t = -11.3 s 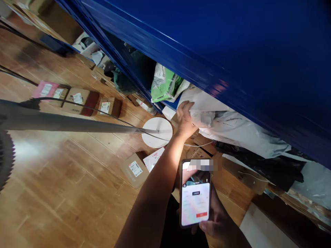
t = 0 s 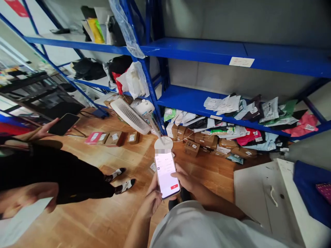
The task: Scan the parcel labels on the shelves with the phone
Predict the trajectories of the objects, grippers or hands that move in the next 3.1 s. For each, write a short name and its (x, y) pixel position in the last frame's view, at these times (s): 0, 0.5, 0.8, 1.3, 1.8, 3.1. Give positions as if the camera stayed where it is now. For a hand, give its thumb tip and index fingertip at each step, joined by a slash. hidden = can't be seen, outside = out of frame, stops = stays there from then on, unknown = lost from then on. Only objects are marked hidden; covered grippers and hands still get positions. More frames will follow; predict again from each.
smartphone with lit screen: (167, 174) (173, 174) (176, 175) (152, 187) outside outside
left hand: (162, 195)/(158, 167) (169, 192)/(162, 169) (171, 192)/(164, 170) (133, 189)/(153, 178) outside outside
right hand: (171, 176)/(167, 169) (175, 174)/(173, 165) (180, 185)/(175, 165) (156, 184)/(152, 176) (30, 226)/(41, 231) outside/(18, 225)

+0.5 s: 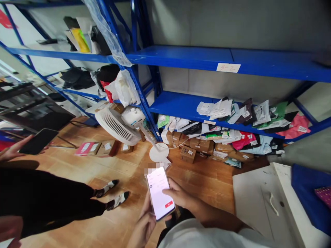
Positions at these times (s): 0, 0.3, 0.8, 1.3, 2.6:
smartphone with lit screen: (160, 193) (164, 193) (134, 213) outside outside
left hand: (154, 217)/(150, 186) (158, 215)/(152, 187) (108, 220)/(135, 201) outside outside
right hand: (162, 193)/(160, 182) (167, 208)/(162, 183) (139, 208)/(136, 197) outside outside

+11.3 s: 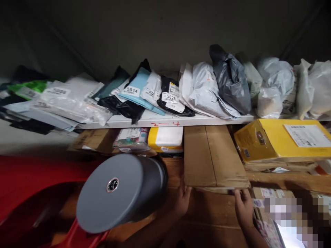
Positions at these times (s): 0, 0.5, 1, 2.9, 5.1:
plain brown cardboard box: (213, 156) (213, 149) hidden (209, 139) (210, 141)
cardboard box with red tape and white label: hidden hidden (214, 176) (213, 196) (211, 199)
left hand: (191, 184)/(191, 184) (190, 156)/(193, 155) unknown

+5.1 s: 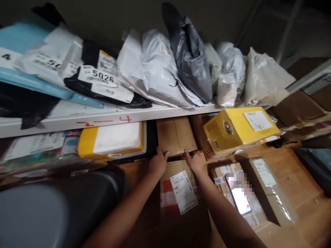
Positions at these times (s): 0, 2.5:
plain brown cardboard box: (176, 136) (190, 142)
yellow box with shipping label: (241, 128) (158, 137)

